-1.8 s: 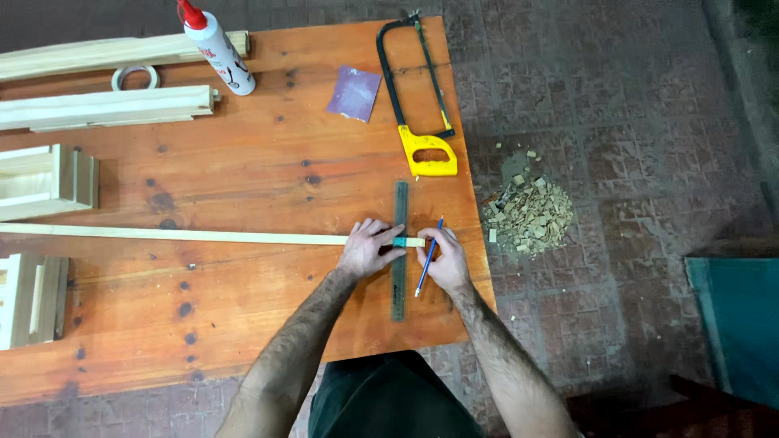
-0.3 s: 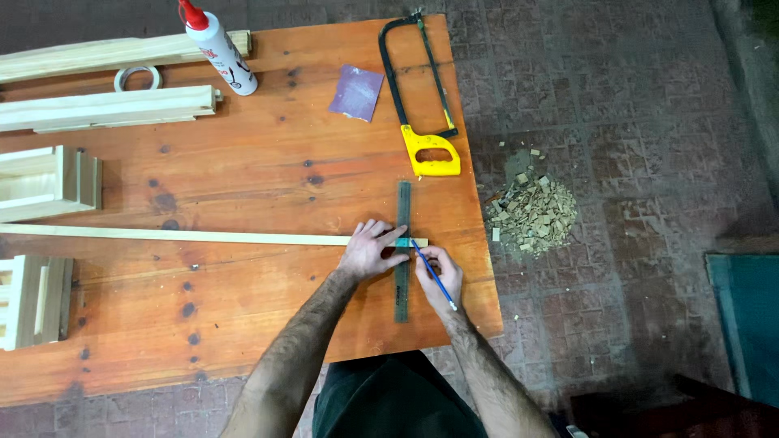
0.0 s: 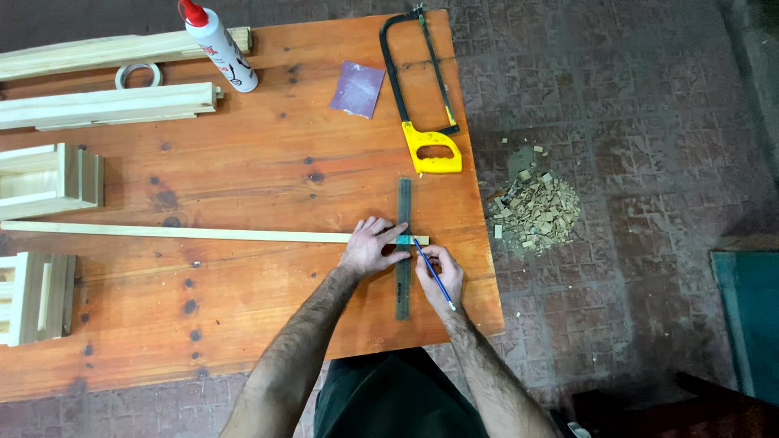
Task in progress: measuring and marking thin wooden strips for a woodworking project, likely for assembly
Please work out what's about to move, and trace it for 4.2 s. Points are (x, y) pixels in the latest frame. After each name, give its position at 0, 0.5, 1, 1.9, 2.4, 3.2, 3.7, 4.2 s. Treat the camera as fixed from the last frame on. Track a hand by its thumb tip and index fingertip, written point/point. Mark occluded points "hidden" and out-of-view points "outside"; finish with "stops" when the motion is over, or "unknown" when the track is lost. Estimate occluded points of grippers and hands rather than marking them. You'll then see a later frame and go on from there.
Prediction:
long thin wooden strip: (214, 234) (213, 235) (214, 234) (215, 234) (217, 235) (216, 236) (229, 239) (236, 238)
translucent green ruler: (403, 249) (403, 249) (403, 249) (403, 248) (403, 248) (398, 239) (350, 234) (364, 234)
blue pencil: (435, 274) (432, 278) (433, 277) (432, 277) (435, 283) (439, 258) (456, 260) (451, 243)
left hand: (407, 256)/(408, 225) (409, 256)/(408, 225) (409, 255)/(408, 225) (410, 256)/(408, 225) (409, 256)/(408, 225) (399, 250)/(401, 224) (351, 240)/(365, 224) (376, 240)/(378, 228)
right hand: (421, 258)/(422, 252) (420, 261)/(421, 256) (420, 261)/(421, 257) (420, 259)/(420, 256) (420, 265)/(420, 262) (423, 248)/(427, 240) (439, 247)/(445, 247) (437, 229)/(438, 224)

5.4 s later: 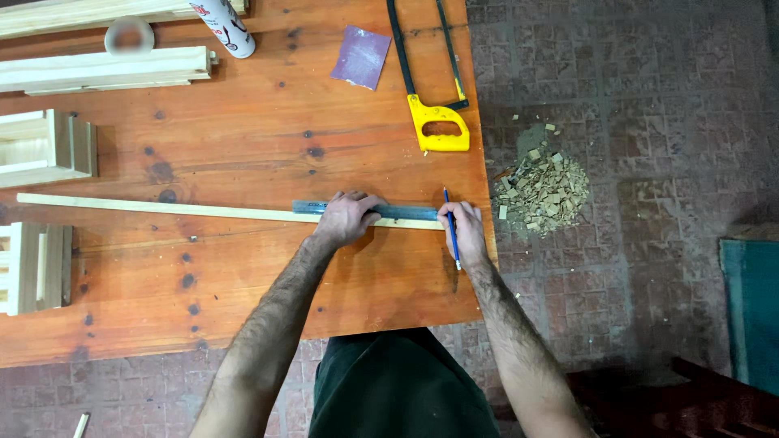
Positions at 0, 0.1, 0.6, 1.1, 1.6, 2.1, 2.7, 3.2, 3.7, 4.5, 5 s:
blue pencil: (452, 229) (452, 229) (451, 230) (450, 230) (450, 229) (451, 229) (456, 227) (481, 231) (474, 224) (474, 224) (480, 221)
left hand: (380, 216)/(381, 207) (380, 217)/(380, 207) (378, 216)/(383, 206) (384, 218)/(384, 206) (396, 218)/(394, 208) (403, 219)/(407, 209) stops
right hand: (439, 216)/(441, 212) (439, 217)/(441, 212) (439, 217)/(441, 212) (439, 215)/(440, 212) (437, 216)/(439, 213) (438, 216)/(440, 214) (443, 213)/(445, 210) (464, 210)/(461, 201) (438, 221)/(439, 216) stops

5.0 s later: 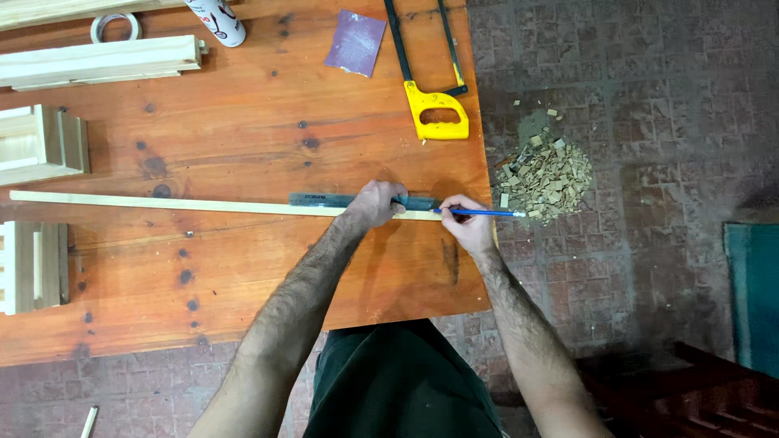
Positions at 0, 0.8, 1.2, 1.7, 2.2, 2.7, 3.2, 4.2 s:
translucent green ruler: (363, 202) (362, 202) (363, 202) (363, 201) (363, 202) (363, 201) (363, 200) (413, 238)
left hand: (403, 209)/(404, 201) (403, 208)/(405, 199) (402, 209)/(403, 199) (404, 209)/(405, 199) (403, 209)/(404, 199) (404, 209)/(405, 198) (400, 210)/(404, 197) (422, 216)/(421, 199)
right hand: (442, 209)/(440, 207) (437, 213)/(437, 208) (437, 212)/(437, 209) (438, 211)/(438, 209) (437, 212)/(438, 210) (438, 211)/(437, 208) (455, 192)/(447, 190) (455, 197)/(456, 187)

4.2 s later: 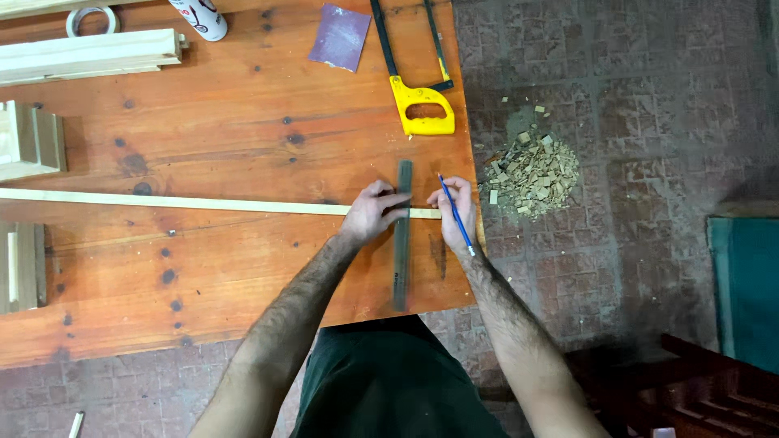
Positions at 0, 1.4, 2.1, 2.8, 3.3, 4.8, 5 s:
blue pencil: (456, 215) (457, 213) (456, 222) (458, 223) (460, 224) (483, 225) (475, 234)
right hand: (442, 194)/(443, 183) (426, 211)/(424, 208) (426, 216)/(422, 214) (428, 214)/(423, 213) (427, 218)/(423, 218) (451, 209)/(444, 205) (476, 209)/(466, 204)

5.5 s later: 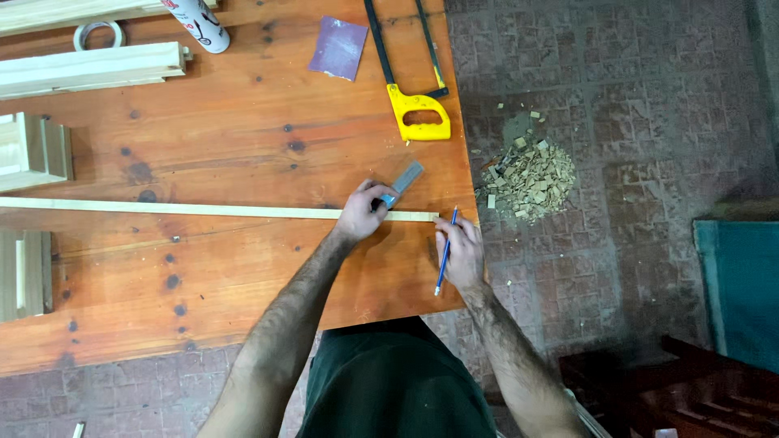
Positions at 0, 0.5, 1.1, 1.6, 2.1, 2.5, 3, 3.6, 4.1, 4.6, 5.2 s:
translucent green ruler: (375, 209) (374, 209) (347, 207) stops
blue pencil: (446, 252) (430, 251) (442, 236) (430, 219) (426, 221) (445, 214) (468, 222) (430, 222) (422, 224) (421, 222) (453, 223)
left hand: (387, 206)/(397, 195) (387, 205)/(396, 195) (370, 212)/(380, 197) (381, 212)/(384, 201) stops
right hand: (438, 231)/(436, 227) (418, 235)/(416, 227) (423, 226)/(432, 216) (418, 206)/(422, 201) (412, 208)/(418, 204) (435, 193)/(434, 191) (443, 202)/(440, 200) (412, 205)/(413, 198) (409, 205)/(412, 201) (410, 204)/(412, 202) (420, 210)/(415, 206)

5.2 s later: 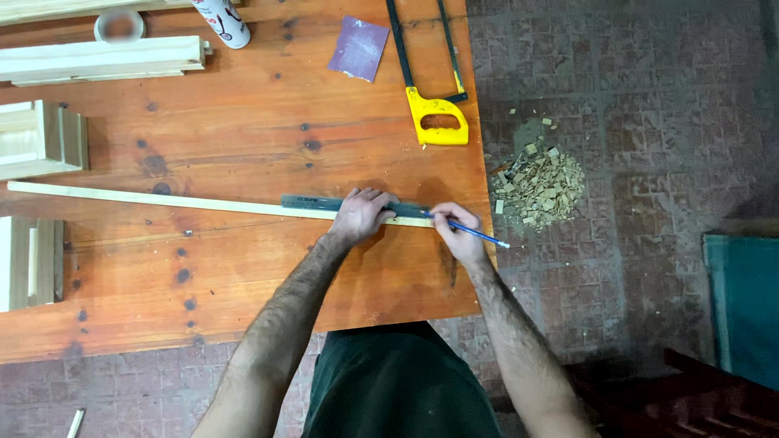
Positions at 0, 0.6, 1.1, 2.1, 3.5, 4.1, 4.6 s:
translucent green ruler: (355, 206) (354, 206) (354, 206) (367, 206) (408, 233) stops
blue pencil: (469, 230) (460, 218) (460, 218) (476, 237) (462, 227) (457, 231) (453, 239)
left hand: (397, 215)/(393, 203) (396, 215)/(393, 202) (396, 216)/(394, 203) (387, 209)/(395, 193) (413, 227)/(416, 203) stops
right hand: (435, 215)/(430, 211) (425, 218)/(426, 214) (425, 218)/(425, 214) (458, 211)/(451, 204) (429, 221)/(428, 216) (428, 222)/(426, 218) (425, 224)/(424, 221)

